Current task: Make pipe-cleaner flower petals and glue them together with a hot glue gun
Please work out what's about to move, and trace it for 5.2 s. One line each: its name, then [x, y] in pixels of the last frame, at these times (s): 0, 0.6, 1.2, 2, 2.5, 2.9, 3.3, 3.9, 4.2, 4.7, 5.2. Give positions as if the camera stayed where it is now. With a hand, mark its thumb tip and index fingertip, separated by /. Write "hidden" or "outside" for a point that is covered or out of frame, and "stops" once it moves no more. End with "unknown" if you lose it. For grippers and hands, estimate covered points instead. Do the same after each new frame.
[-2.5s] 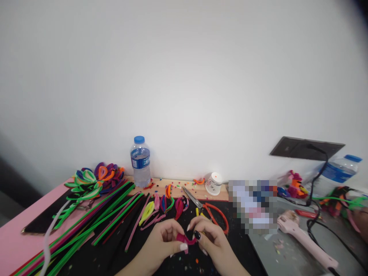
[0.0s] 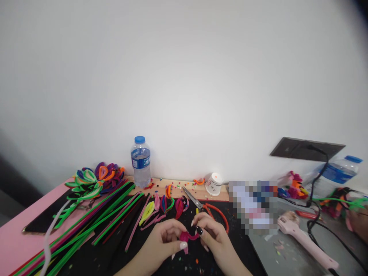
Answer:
magenta pipe-cleaner petal: [185, 237] [185, 239] [184, 239] [184, 239] [185, 241] [184, 246] stops
left hand: [189, 244]/[186, 235] [188, 245]/[183, 240] [186, 246]/[182, 239] [184, 245]/[183, 240] [186, 249]/[181, 245] [188, 258]/[178, 249] [189, 260]/[185, 242] [190, 258]/[184, 248] [188, 258]/[181, 248] [189, 257]/[179, 249] [190, 257]/[178, 248]
right hand: [198, 227]/[197, 239] [197, 229]/[196, 240] [197, 231]/[194, 239] [196, 230]/[194, 240] [195, 230]/[193, 240] [195, 232]/[192, 241] [196, 232]/[193, 242] [195, 231]/[194, 243] [196, 232]/[196, 245] [195, 234]/[196, 249] [195, 239]/[193, 253]

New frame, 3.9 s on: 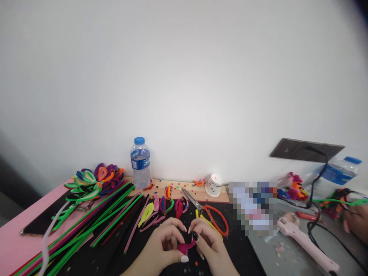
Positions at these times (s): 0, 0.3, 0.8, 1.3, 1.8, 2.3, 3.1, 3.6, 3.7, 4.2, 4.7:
magenta pipe-cleaner petal: [183, 248] [183, 247] [184, 247] [184, 247] [184, 245] [186, 242] [185, 244] [185, 246] [185, 246] [185, 239] [186, 241]
left hand: [189, 261]/[183, 250] [188, 260]/[180, 250] [189, 259]/[178, 251] [190, 259]/[177, 250] [188, 257]/[180, 245] [188, 252]/[189, 244] [188, 252]/[188, 252] [188, 255]/[184, 253] [188, 255]/[185, 251] [186, 240]/[186, 237] [185, 243]/[184, 243]
right hand: [194, 233]/[193, 245] [195, 233]/[195, 247] [194, 236]/[195, 251] [194, 241]/[192, 255] [195, 237]/[193, 250] [197, 231]/[195, 242] [195, 234]/[193, 245] [194, 236]/[193, 248] [195, 235]/[194, 247] [198, 234]/[194, 241] [198, 235]/[194, 245]

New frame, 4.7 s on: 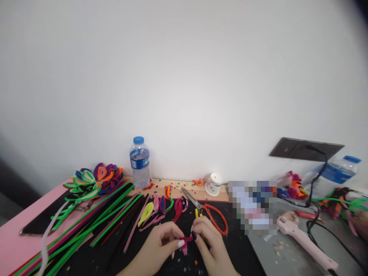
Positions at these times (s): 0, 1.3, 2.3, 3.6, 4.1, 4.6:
magenta pipe-cleaner petal: [186, 240] [183, 234] [182, 234] [178, 225] [177, 225] [176, 222]
pink hot glue gun: [300, 236] [300, 236] [300, 236] hidden hidden [238, 222]
left hand: [185, 243]/[183, 243] [182, 233]/[180, 234] [182, 233]/[179, 234] [179, 222]/[176, 223] [179, 221]/[176, 222] [177, 219]/[175, 219]

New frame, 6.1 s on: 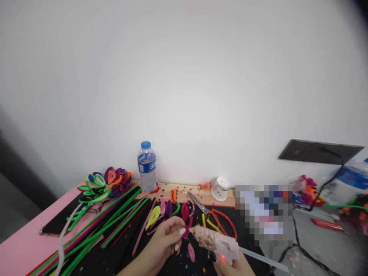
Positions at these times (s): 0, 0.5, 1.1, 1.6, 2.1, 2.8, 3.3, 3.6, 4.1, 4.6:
magenta pipe-cleaner petal: [186, 232] [186, 233] [186, 232] [186, 232] [186, 234] [186, 235] [186, 233] [186, 233] [189, 240] [192, 247]
pink hot glue gun: [220, 245] [219, 245] [220, 245] [221, 245] [222, 243] [242, 220] [229, 227] [230, 224] [227, 229] [234, 234]
scissors with red and yellow handles: [210, 215] [210, 215] [210, 215] [210, 215] [210, 215] [210, 215] [199, 218] [196, 216] stops
left hand: [187, 229]/[184, 228] [187, 229]/[184, 229] [187, 229]/[184, 229] [186, 228]/[184, 228] [187, 230]/[183, 231] [187, 230]/[184, 231] [185, 230]/[183, 231] [186, 229]/[183, 230] [190, 235]/[185, 237] [194, 242]/[189, 242]
right hand: [208, 254]/[202, 241] [209, 252]/[202, 241] [208, 255]/[204, 244] [209, 253]/[204, 241] [211, 249]/[205, 241] [237, 225]/[232, 218] [222, 233]/[218, 217] [231, 235]/[225, 222] [234, 241]/[230, 219] [212, 234]/[205, 235]

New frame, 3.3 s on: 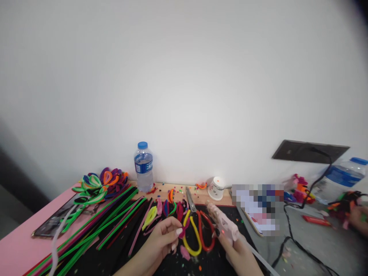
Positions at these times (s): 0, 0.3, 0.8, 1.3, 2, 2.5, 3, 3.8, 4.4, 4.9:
magenta pipe-cleaner petal: [183, 232] [182, 232] [185, 239] [189, 245] [184, 240] [184, 240] [184, 238] stops
pink hot glue gun: [225, 225] [226, 222] [223, 228] [229, 232] stops
left hand: [182, 229]/[179, 230] [182, 228]/[179, 229] [186, 234]/[182, 236] [191, 240]/[186, 241] [187, 235]/[182, 236] [186, 234]/[182, 230] [185, 233]/[182, 230] [185, 233]/[183, 230] [184, 235]/[182, 229] [185, 236]/[184, 230]
right hand: [217, 231]/[214, 216] [227, 233]/[221, 221] [230, 239]/[226, 218] [208, 233]/[202, 234] [199, 240]/[193, 247] [195, 244]/[192, 253] [193, 246]/[189, 255] [193, 243]/[185, 252] [196, 239]/[187, 246] [196, 241]/[187, 247]

